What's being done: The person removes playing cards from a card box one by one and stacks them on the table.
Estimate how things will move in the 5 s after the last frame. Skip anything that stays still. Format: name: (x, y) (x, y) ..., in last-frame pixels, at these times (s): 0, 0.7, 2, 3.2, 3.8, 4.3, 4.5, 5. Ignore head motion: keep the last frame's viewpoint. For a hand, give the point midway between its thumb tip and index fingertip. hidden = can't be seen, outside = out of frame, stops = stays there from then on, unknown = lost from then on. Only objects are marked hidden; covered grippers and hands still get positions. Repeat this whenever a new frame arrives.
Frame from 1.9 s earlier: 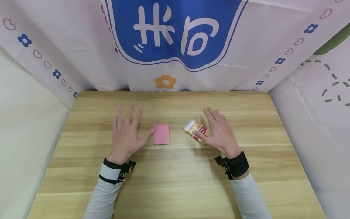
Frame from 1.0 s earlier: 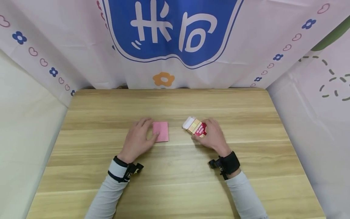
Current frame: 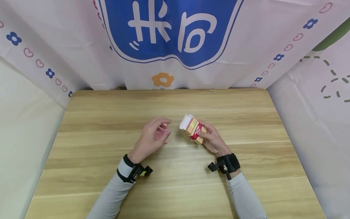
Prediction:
pink playing card: hidden hidden (178, 126) (155, 135) stops
left hand: (166, 128) (180, 126) (166, 120) (153, 120) (152, 122) stops

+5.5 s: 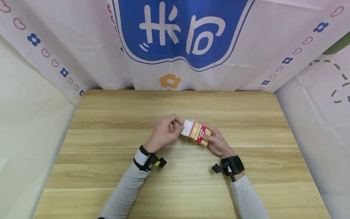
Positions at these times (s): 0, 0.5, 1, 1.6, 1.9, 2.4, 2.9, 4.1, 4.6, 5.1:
pink playing card: hidden hidden hidden (189, 127) (186, 124) (173, 124) (164, 131) (165, 138) stops
left hand: (178, 126) (182, 133) (184, 134) (171, 122) (167, 118) (157, 113) (156, 117) (157, 124) (157, 123) (167, 119)

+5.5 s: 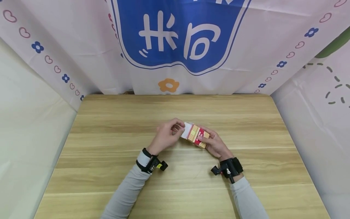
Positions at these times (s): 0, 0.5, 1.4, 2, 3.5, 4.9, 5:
pink playing card: hidden hidden (187, 130) (179, 124) (168, 133) (167, 137) (167, 137)
left hand: (179, 128) (183, 135) (178, 131) (164, 122) (156, 124) (160, 125) (163, 125)

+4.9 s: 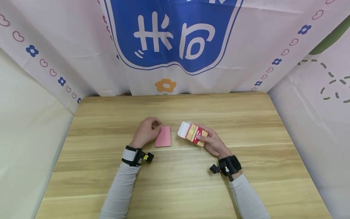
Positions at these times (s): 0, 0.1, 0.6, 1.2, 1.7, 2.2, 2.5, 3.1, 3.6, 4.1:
pink playing card: hidden hidden hidden hidden (180, 130) (162, 131) (160, 133) (162, 139) stops
left hand: (157, 126) (161, 125) (181, 135) (179, 136) (166, 127) (154, 120) (154, 121) (155, 126) stops

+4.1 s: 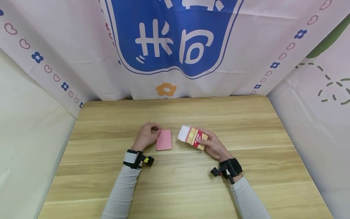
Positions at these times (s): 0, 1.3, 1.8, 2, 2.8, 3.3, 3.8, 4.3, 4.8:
pink playing card: hidden hidden hidden hidden hidden (184, 132) (174, 130) (165, 131) (165, 137)
left hand: (156, 130) (181, 137) (181, 137) (181, 137) (180, 137) (171, 131) (162, 125) (155, 122) (155, 128)

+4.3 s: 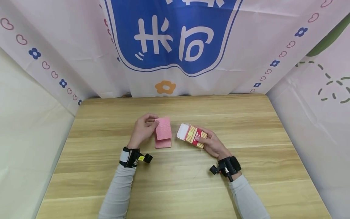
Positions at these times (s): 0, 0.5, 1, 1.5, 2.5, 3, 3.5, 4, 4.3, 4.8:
pink playing card: hidden hidden hidden hidden hidden hidden (184, 131) (179, 128) (170, 127) (162, 133)
left hand: (154, 120) (154, 126) (155, 129) (155, 128) (179, 129) (181, 133) (176, 131) (166, 124) (158, 120) (155, 123)

